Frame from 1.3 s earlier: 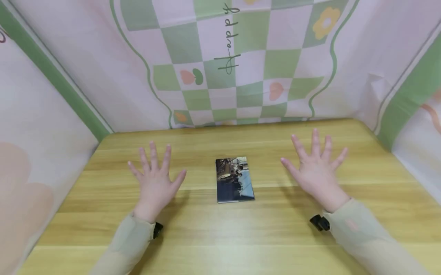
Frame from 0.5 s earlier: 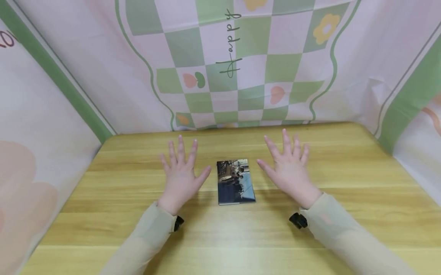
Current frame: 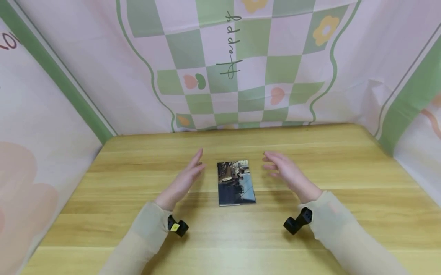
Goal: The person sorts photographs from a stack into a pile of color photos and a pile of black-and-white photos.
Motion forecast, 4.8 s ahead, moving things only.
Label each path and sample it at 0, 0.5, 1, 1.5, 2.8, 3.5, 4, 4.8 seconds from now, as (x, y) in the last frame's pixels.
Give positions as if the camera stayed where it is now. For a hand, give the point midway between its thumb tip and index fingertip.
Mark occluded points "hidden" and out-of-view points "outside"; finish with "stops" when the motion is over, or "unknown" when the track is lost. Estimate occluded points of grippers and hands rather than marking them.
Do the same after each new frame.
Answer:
color photo with blue sky: (236, 183) (236, 183) (236, 183) (236, 183) (236, 178) (239, 178) (255, 177) (282, 173)
left hand: (213, 155) (213, 162) (218, 167) (218, 167) (218, 170) (232, 176) (247, 174) (274, 172)
right hand: (274, 152) (271, 158) (266, 162) (266, 163) (261, 168) (263, 170) (278, 169) (305, 164)

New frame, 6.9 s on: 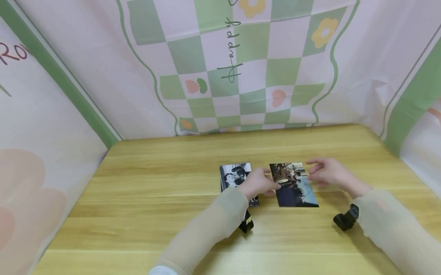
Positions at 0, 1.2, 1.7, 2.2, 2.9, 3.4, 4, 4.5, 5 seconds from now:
left hand: (285, 178) (241, 167) (231, 173) (231, 178) stops
right hand: (315, 170) (274, 166) (267, 171) (264, 177) (262, 179) stops

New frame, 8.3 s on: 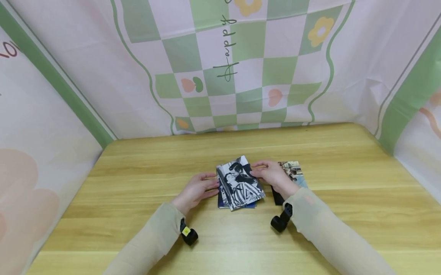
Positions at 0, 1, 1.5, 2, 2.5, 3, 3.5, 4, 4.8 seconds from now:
black-and-white photo of a couple: (240, 183) (226, 181) (207, 182) (190, 186) (184, 188) stops
left hand: (226, 178) (218, 177) (200, 178) (185, 181) (179, 183) (177, 185) (175, 185) (173, 185) (181, 179)
right hand: (260, 169) (249, 173) (230, 174) (215, 178) (209, 180) (206, 181) (205, 180) (205, 180) (212, 173)

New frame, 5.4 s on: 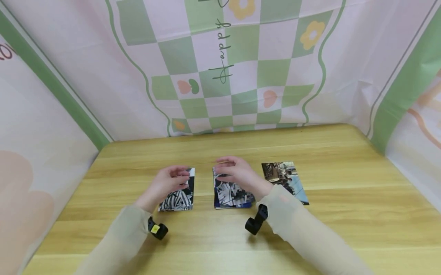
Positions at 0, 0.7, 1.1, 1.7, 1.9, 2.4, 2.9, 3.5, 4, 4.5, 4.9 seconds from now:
left hand: (197, 173) (218, 174) (222, 180) (221, 185) stops
right hand: (226, 165) (248, 163) (256, 168) (258, 173) (258, 173) stops

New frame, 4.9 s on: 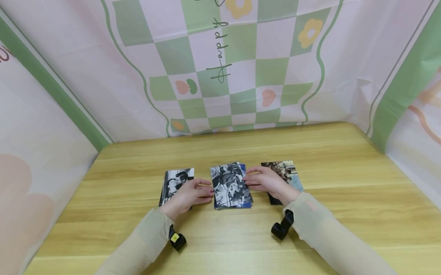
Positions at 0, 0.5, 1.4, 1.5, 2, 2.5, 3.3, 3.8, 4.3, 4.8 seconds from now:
black-and-white photo of a busy scene: (230, 185) (229, 185) (227, 185) (228, 185) (226, 184) (213, 184) (192, 187) (180, 189) (177, 189) (176, 190)
left hand: (220, 187) (220, 186) (220, 185) (220, 185) (218, 185) (205, 184) (184, 187) (174, 189) (171, 190) (170, 191)
right hand: (254, 175) (255, 174) (252, 176) (253, 176) (250, 178) (237, 178) (217, 181) (207, 184) (203, 184) (202, 185)

